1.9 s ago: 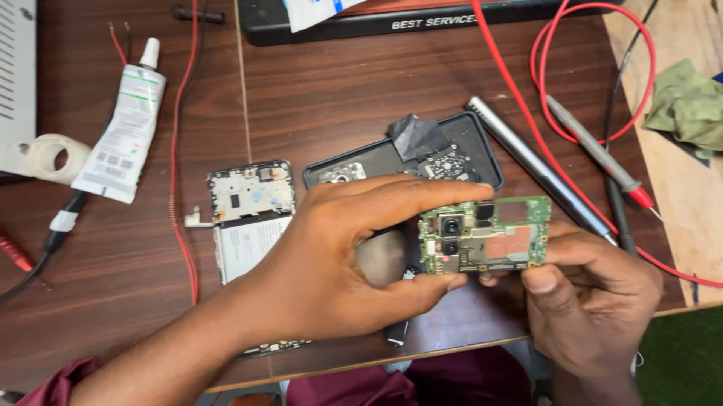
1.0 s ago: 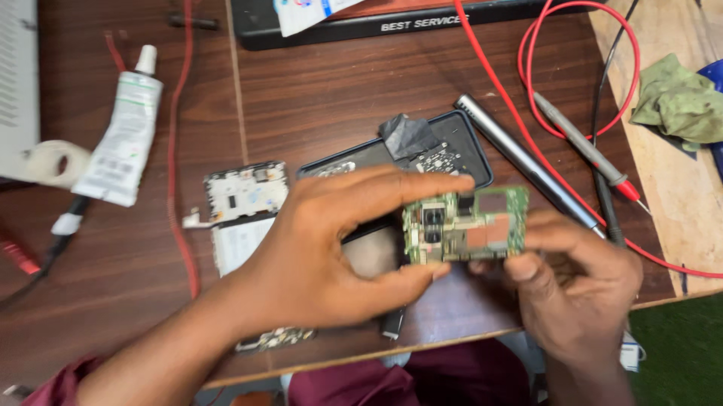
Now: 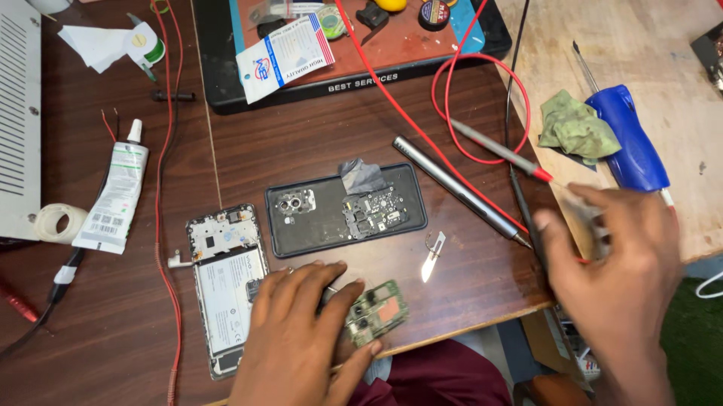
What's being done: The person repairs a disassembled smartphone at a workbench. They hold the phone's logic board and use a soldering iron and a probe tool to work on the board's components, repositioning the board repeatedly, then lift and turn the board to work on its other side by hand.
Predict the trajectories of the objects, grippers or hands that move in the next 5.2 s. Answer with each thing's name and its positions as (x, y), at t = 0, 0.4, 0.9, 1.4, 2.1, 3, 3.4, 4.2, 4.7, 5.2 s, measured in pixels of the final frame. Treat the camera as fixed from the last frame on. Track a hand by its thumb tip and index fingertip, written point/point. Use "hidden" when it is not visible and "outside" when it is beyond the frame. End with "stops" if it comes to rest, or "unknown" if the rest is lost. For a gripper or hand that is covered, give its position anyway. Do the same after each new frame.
grey and red multimeter probe: (500, 151) (500, 146) (551, 286) (557, 297) (501, 326) (492, 336) (494, 330) stops
black multimeter probe: (526, 217) (520, 284) (511, 369) (284, 316) (345, 298) (356, 297) (357, 292) stops
left hand: (374, 346)/(356, 280) (366, 336)/(347, 274) outside/(469, 393) (306, 338)/(303, 315) (393, 311)/(383, 293) (394, 313)/(383, 297) (395, 304)/(384, 291) stops
right hand: (545, 216)/(578, 191) (520, 165)/(531, 151) (538, 335)/(510, 312) (580, 296)/(567, 302) (431, 314)/(426, 294) (418, 313)/(432, 302) (423, 305)/(439, 294) stops

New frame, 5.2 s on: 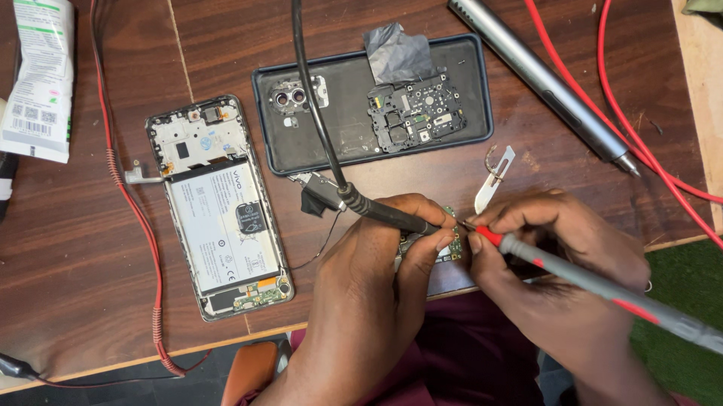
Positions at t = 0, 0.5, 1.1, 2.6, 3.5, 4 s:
grey and red multimeter probe: (593, 285) (599, 289) (605, 294) (600, 299) stops
right hand: (476, 234)/(498, 222) (476, 238)/(499, 229) (484, 259)/(504, 253) (472, 254)/(500, 247) (484, 271)/(499, 257) (483, 269)/(502, 256)

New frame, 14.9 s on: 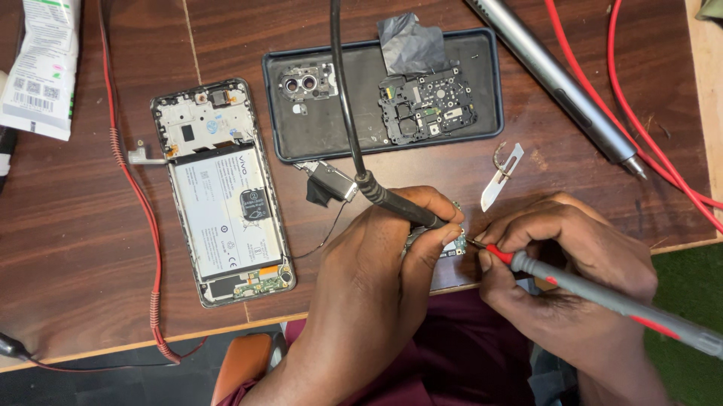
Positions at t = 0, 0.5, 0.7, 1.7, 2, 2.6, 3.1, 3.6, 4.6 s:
green phone logic board: (441, 238) (441, 238) (441, 238) (441, 238) (419, 231) (425, 211) (424, 213) (425, 210) (428, 205)
grey and red multimeter probe: (601, 297) (611, 287) (619, 271) (617, 282) (507, 280) (516, 266) (516, 268) (516, 275) (512, 263)
black multimeter probe: (400, 204) (402, 196) (407, 187) (305, 184) (313, 194) (346, 198) (331, 182) (329, 189) (343, 201)
left hand: (446, 231)/(439, 215) (447, 228)/(437, 213) (448, 222)/(441, 203) (375, 221)/(361, 179) (380, 222)/(363, 177) (398, 215)/(388, 183) (389, 210)/(373, 172) (383, 208)/(371, 177) (389, 213)/(380, 183)
right hand: (475, 247)/(506, 242) (482, 255)/(507, 246) (496, 253)/(518, 243) (493, 228)/(518, 184) (426, 256)/(454, 197) (435, 231)/(456, 184) stops

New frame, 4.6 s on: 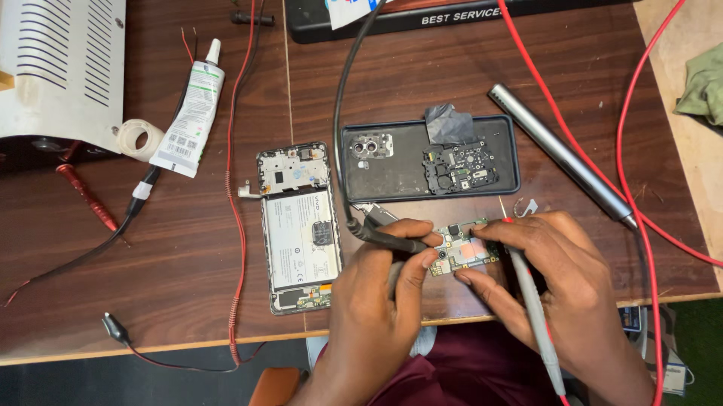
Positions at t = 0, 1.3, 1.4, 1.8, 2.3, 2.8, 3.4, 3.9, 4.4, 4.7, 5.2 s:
grey and red multimeter probe: (533, 302) (532, 292) (532, 293) (536, 295) (625, 240) (609, 272) (657, 226) (578, 290) (559, 295) (556, 299) (562, 294)
black multimeter probe: (390, 239) (389, 240) (387, 239) (390, 238) (380, 232) (376, 237) (357, 231) (371, 225) (380, 223) stops
left hand: (427, 252)/(420, 227) (424, 243)/(412, 233) (423, 246)/(412, 238) (426, 245)/(414, 234) (419, 239)/(404, 224) (423, 244)/(408, 236) (402, 237)/(389, 212) (416, 237)/(399, 221) (420, 237)/(406, 224) (420, 237)/(404, 226) (422, 237)/(408, 231)
right hand: (463, 274)/(484, 231) (468, 271)/(487, 227) (469, 271)/(488, 227) (470, 271)/(488, 225) (562, 235)/(538, 222) (524, 264)/(533, 247) (637, 235)/(633, 237) (482, 258)/(491, 241) (463, 255)/(467, 243) (462, 257)/(467, 245) (465, 261)/(469, 247)

